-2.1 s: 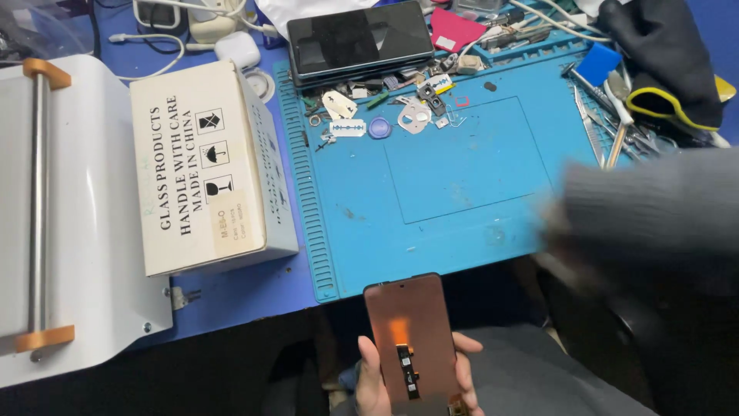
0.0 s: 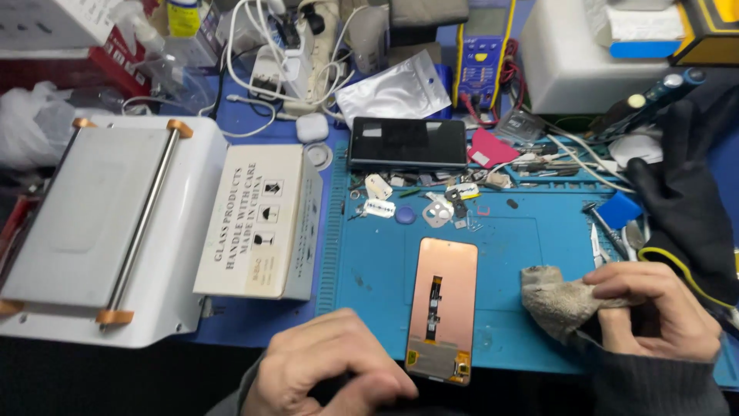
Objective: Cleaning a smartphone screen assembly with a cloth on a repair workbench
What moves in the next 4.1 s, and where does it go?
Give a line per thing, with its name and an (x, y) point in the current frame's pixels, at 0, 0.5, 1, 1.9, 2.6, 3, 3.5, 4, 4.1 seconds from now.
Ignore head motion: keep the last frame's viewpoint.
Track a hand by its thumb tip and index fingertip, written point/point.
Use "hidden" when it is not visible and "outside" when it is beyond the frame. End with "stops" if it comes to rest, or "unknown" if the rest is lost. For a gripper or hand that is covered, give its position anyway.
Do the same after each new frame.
dirty beige cleaning cloth: (560, 303) (525, 306) (524, 311) (476, 321) (513, 390) outside (476, 401) (601, 406) (561, 377)
right hand: (613, 287)/(601, 296) (558, 278)/(544, 285) (572, 283)/(558, 286) (604, 305)/(582, 306) (555, 399)/(554, 363) (511, 398)/(512, 346) (509, 404)/(503, 378) (624, 393)/(575, 390) (580, 363)/(549, 360)

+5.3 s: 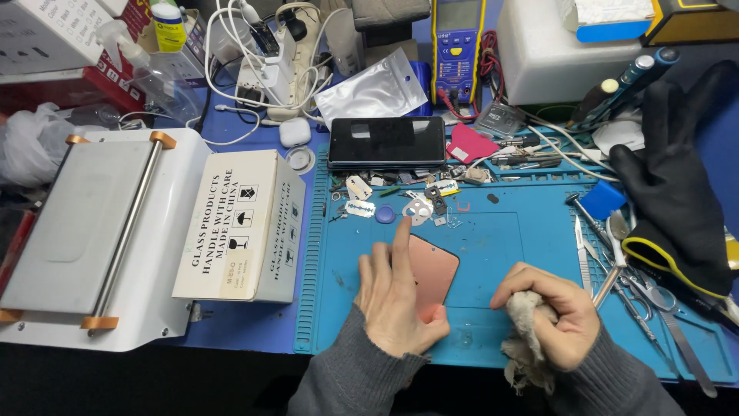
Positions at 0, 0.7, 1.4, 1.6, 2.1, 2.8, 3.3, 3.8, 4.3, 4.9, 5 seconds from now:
copper-backed smartphone screen assembly: (420, 281) (405, 256) (400, 269) (420, 272) (433, 286) (428, 294) (434, 303) stops
dirty beige cleaning cloth: (528, 335) (501, 316) (486, 320) (488, 323) (509, 274) (487, 363) (510, 277) (506, 315) (498, 338) (497, 340) (511, 278)
left hand: (433, 311)/(402, 218) (422, 238)/(388, 207) (424, 243)/(393, 214) (443, 252)/(420, 232) (459, 276)/(428, 255) (457, 278)/(423, 264) (465, 288)/(429, 271) stops
right hand: (516, 295)/(495, 304) (488, 291)/(469, 281) (485, 303)/(466, 294) (488, 306)/(471, 298) (519, 269)/(496, 251) (482, 353)/(471, 337) (513, 265)/(497, 245) (500, 302)/(492, 288) (497, 318)/(491, 305) (491, 323)/(491, 307) (507, 268)/(496, 251)

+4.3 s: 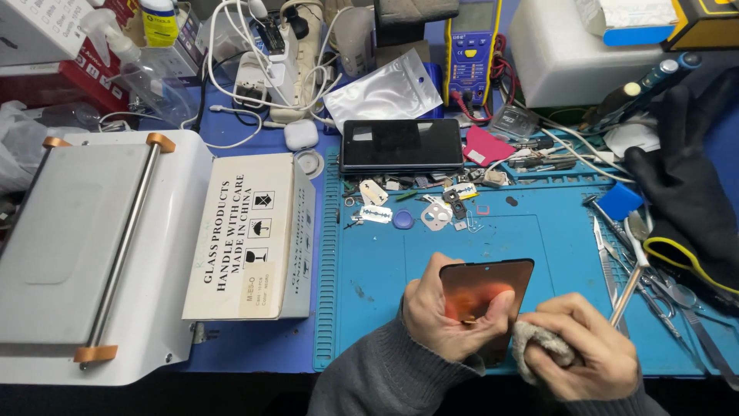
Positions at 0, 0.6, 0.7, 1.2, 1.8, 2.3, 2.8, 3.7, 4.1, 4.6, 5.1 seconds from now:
copper-backed smartphone screen assembly: (483, 312) (484, 313) (479, 310) (485, 309) (498, 310) (496, 311) (493, 312) (487, 315) (491, 316) (491, 311) (484, 315)
dirty beige cleaning cloth: (538, 347) (537, 349) (554, 285) (558, 299) (554, 276) (502, 277) (492, 279) (469, 283) (485, 285) (521, 274) (466, 288)
left hand: (511, 299)/(470, 283) (511, 299)/(471, 285) (508, 297)/(466, 282) (514, 298)/(472, 286) (521, 304)/(474, 291) (532, 298)/(476, 292) (524, 305)/(474, 286) (509, 312)/(474, 285) (517, 310)/(474, 284) (524, 302)/(475, 285) (519, 307)/(473, 284)
right hand: (535, 326)/(528, 313) (528, 332)/(528, 315) (548, 275)/(536, 257) (552, 287)/(541, 270) (562, 268)/(532, 251) (504, 265)/(495, 252) (494, 261)/(481, 253) (478, 272)/(463, 255) (481, 278)/(472, 262) (514, 276)/(503, 253) (483, 278)/(462, 260)

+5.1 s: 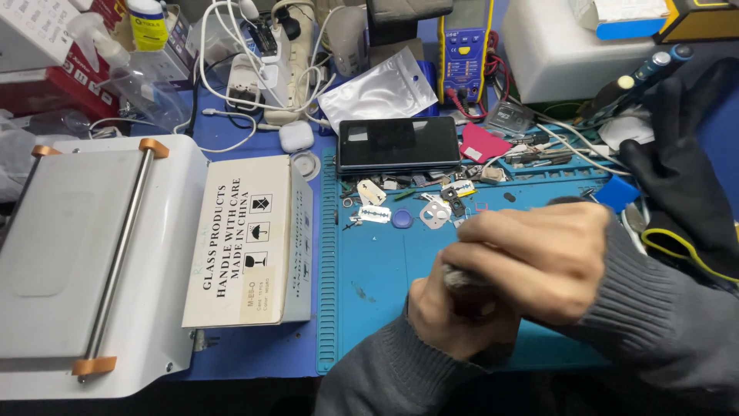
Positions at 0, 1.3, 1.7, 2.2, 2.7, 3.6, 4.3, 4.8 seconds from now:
copper-backed smartphone screen assembly: (483, 306) (493, 300) (486, 305) (492, 299) (501, 295) (490, 295) (491, 302) (487, 301)
dirty beige cleaning cloth: (465, 278) (555, 260) (490, 268) (534, 258) (550, 258) (477, 259) (481, 271) (477, 269)
right hand: (482, 268)/(460, 251) (548, 260)/(532, 233) (499, 267)/(477, 245) (523, 268)/(511, 240) (543, 256)/(530, 227) (481, 250)/(468, 237) (484, 250)/(463, 247) (487, 251)/(471, 246)

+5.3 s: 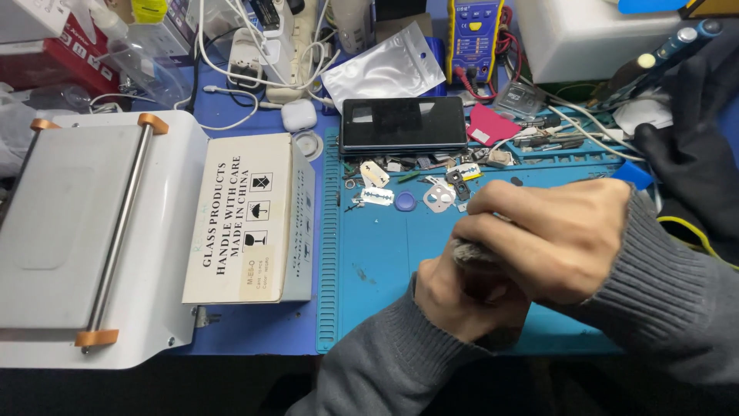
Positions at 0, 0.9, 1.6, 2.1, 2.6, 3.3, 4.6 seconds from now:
copper-backed smartphone screen assembly: (491, 287) (489, 290) (497, 291) (498, 286) (503, 279) (493, 285) (547, 289)
dirty beige cleaning cloth: (475, 252) (477, 256) (499, 249) (492, 242) (510, 239) (481, 242) (634, 256)
left hand: (521, 285)/(483, 252) (526, 285)/(485, 257) (527, 277)/(477, 265) (523, 272)/(474, 262) (532, 271)/(476, 258) (517, 276)/(483, 247) (528, 307)/(548, 247)
right hand: (493, 223)/(470, 230) (492, 225)/(470, 230) (502, 234)/(484, 228) (496, 227)/(487, 221) (506, 230)/(496, 213) (489, 230)/(473, 221) (633, 253)/(613, 228)

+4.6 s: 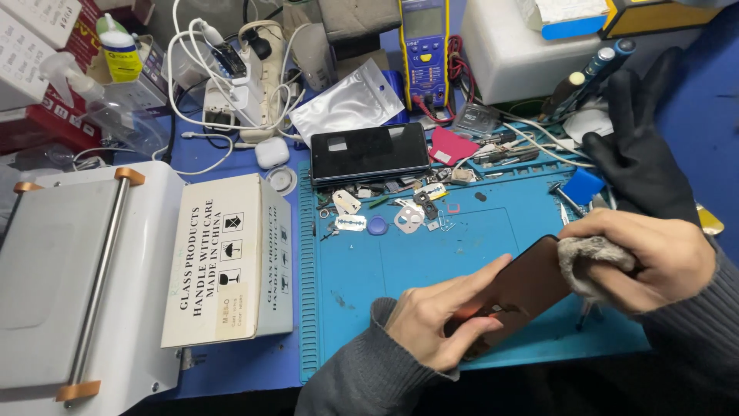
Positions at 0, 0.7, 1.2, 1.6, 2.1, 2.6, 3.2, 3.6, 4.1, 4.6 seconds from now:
copper-backed smartphone screen assembly: (508, 300) (391, 260) (396, 255) (437, 283) (429, 284) (435, 294) (450, 322) (437, 346) (445, 355) (439, 329)
dirty beige cleaning cloth: (591, 261) (499, 330) (506, 316) (503, 267) (498, 295) (504, 282) (534, 267) (532, 301) (518, 287) (574, 239)
left hand: (495, 319)/(503, 261) (390, 248)/(388, 217) (404, 244)/(373, 213) (452, 269)/(423, 230) (457, 282)/(427, 235) (465, 294)/(439, 245) (470, 323)/(462, 266) (450, 356)/(465, 291) (464, 371)/(474, 296) (455, 327)/(456, 271)
right hand: (591, 258)/(569, 235) (492, 315)/(482, 304) (497, 305)/(480, 297) (495, 259)/(488, 251) (495, 278)/(485, 271) (502, 263)/(491, 255) (526, 259)/(510, 248) (521, 294)/(503, 289) (510, 280)/(490, 275) (565, 222)/(550, 210)

